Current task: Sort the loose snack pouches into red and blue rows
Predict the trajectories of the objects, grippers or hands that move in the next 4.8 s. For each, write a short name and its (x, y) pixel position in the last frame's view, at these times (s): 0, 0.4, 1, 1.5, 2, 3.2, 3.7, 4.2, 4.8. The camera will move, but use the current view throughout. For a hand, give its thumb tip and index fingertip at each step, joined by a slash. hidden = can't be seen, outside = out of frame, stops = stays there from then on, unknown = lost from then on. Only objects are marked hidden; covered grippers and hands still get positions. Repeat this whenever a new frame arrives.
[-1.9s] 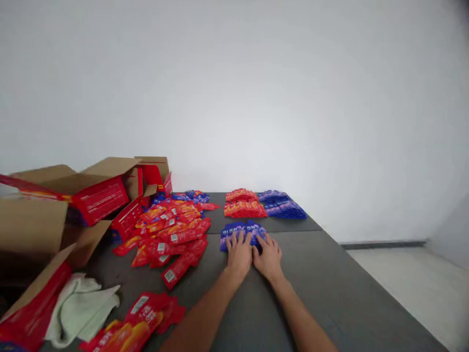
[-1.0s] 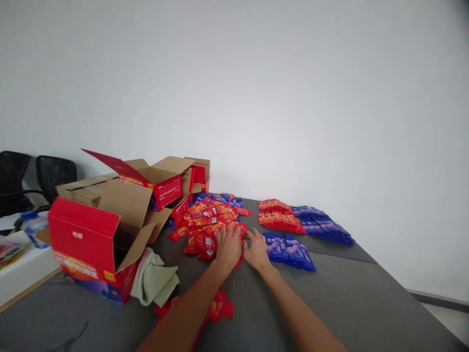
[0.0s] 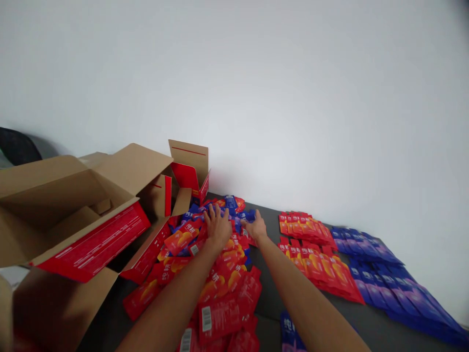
blue snack pouch: (247, 216) (235, 215) (235, 215) (229, 218) (222, 292) outside outside outside outside
blue snack pouch: hidden hidden (234, 217) (227, 220) (220, 286) outside outside stops
left hand: (230, 222)/(228, 209) (227, 220)/(230, 215) (222, 220)/(227, 210) (212, 225)/(217, 212) (199, 292)/(209, 271) outside outside outside outside
right hand: (243, 219)/(256, 209) (237, 222)/(243, 209) (243, 221)/(242, 208) (238, 226)/(237, 208) (234, 294)/(233, 267) outside outside outside outside

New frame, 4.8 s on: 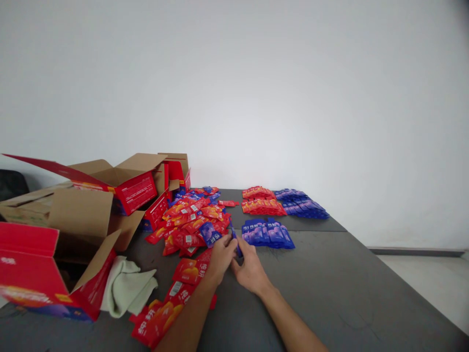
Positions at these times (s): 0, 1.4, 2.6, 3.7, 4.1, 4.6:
blue snack pouch: (236, 243) (266, 228) (270, 231) hidden hidden hidden
blue snack pouch: (210, 233) (210, 233) (215, 231) (232, 240) stops
left hand: (238, 241)/(238, 241) (241, 243)/(238, 236) (221, 245)/(220, 236) (228, 233)/(227, 234) (229, 234)/(230, 242) (225, 235)/(229, 242)
right hand: (235, 258)/(234, 238) (262, 237)/(268, 229) (242, 249)/(240, 240) (237, 245)/(235, 253) (241, 242)/(243, 255) (240, 243)/(239, 256)

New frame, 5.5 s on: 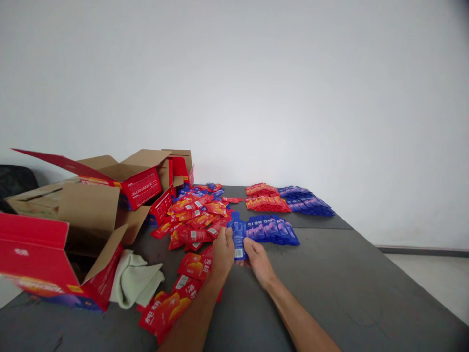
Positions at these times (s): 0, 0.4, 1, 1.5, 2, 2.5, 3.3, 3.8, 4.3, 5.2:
row of overlapping blue pouches: (272, 231) (272, 231) (272, 231) (272, 231) (272, 231) (272, 231) (270, 228) (273, 228) (287, 226) (327, 224)
blue snack pouch: (237, 238) (239, 240) (241, 225) (238, 234) (278, 223) (277, 226) hidden hidden hidden hidden
left hand: (229, 229)/(233, 236) (231, 230)/(232, 240) (243, 233)/(243, 236) (238, 232)/(237, 235) (240, 234)/(240, 232) (248, 240)/(248, 235) (267, 248)/(268, 225) (270, 243)/(274, 227) (285, 241)/(288, 227) (333, 237)/(333, 225)
right hand: (245, 240)/(240, 254) (248, 239)/(247, 253) (245, 243)/(239, 236) (240, 248)/(244, 230) (275, 230)/(283, 224) (273, 229)/(282, 223) (273, 242)/(279, 223) (278, 243)/(280, 226) (295, 242)/(293, 226) (341, 240)/(337, 224)

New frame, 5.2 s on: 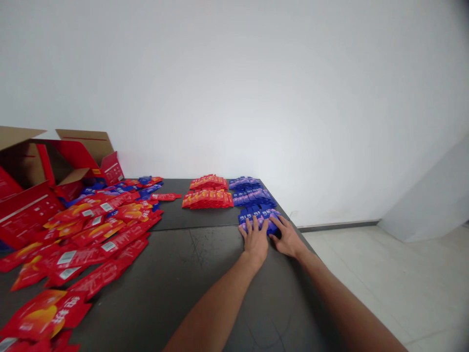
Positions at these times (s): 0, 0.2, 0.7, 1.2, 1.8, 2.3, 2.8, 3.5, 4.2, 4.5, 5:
red snack pouch: hidden hidden hidden hidden (120, 237) (121, 237) (144, 245) (178, 241) (182, 239) stops
red snack pouch: hidden hidden hidden hidden hidden hidden hidden (120, 257) (138, 253) (148, 245) (172, 243)
left hand: (264, 234)/(266, 219) (267, 233)/(269, 218) (267, 235)/(267, 216) (234, 243)/(235, 221) (130, 254)/(134, 235) (115, 251)/(127, 245) (134, 251)/(140, 247) (133, 271)/(132, 259) (123, 258)/(129, 261) (146, 256)/(147, 250) (166, 254)/(171, 253)
right hand: (272, 235)/(271, 218) (275, 234)/(275, 216) (276, 234)/(274, 213) (247, 241)/(246, 219) (163, 265)/(175, 235) (149, 264)/(159, 240) (138, 267)/(146, 250) (175, 255)/(178, 243) (159, 264)/(164, 251) (154, 271)/(160, 250) (179, 262)/(182, 247)

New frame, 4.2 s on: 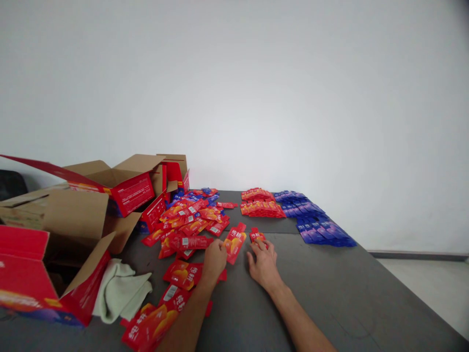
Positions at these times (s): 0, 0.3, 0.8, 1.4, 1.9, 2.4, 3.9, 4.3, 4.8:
red snack pouch: (258, 239) (258, 239) (258, 239) (268, 238) stops
red snack pouch: (234, 243) (239, 239) (254, 240) (259, 237) stops
red snack pouch: (218, 226) (218, 226) (218, 226) (218, 226) (218, 226) (229, 231) (249, 254) (244, 249) (249, 238)
left hand: (223, 247)/(226, 250) (234, 248)/(235, 244) (250, 248)/(251, 249) (263, 249)/(266, 246) (232, 240)/(234, 231) (231, 241)/(235, 237) (247, 252)/(246, 255) (244, 251)/(237, 239) (251, 244)/(251, 237)
right hand: (250, 254)/(249, 246) (247, 259)/(247, 244) (260, 257)/(258, 246) (269, 253)/(265, 246) (260, 253)/(256, 240) (258, 254)/(252, 243) (254, 244)/(260, 257) (251, 249)/(252, 248) (269, 257)/(263, 239)

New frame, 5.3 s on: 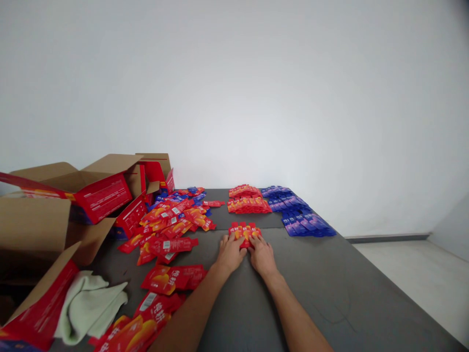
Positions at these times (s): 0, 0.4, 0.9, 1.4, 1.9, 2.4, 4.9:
red snack pouch: (186, 278) (186, 278) (186, 278) (192, 277) (212, 261) (222, 273) (233, 260)
left hand: (245, 250)/(246, 240) (249, 248)/(252, 240) (240, 252)/(242, 238) (201, 274)/(209, 267) (217, 259)/(220, 245) (225, 253)/(224, 258) (235, 275)/(236, 270)
right hand: (252, 248)/(249, 239) (262, 254)/(255, 237) (249, 250)/(243, 237) (226, 263)/(220, 256) (225, 255)/(225, 254) (232, 246)/(233, 248) (242, 237)/(242, 251)

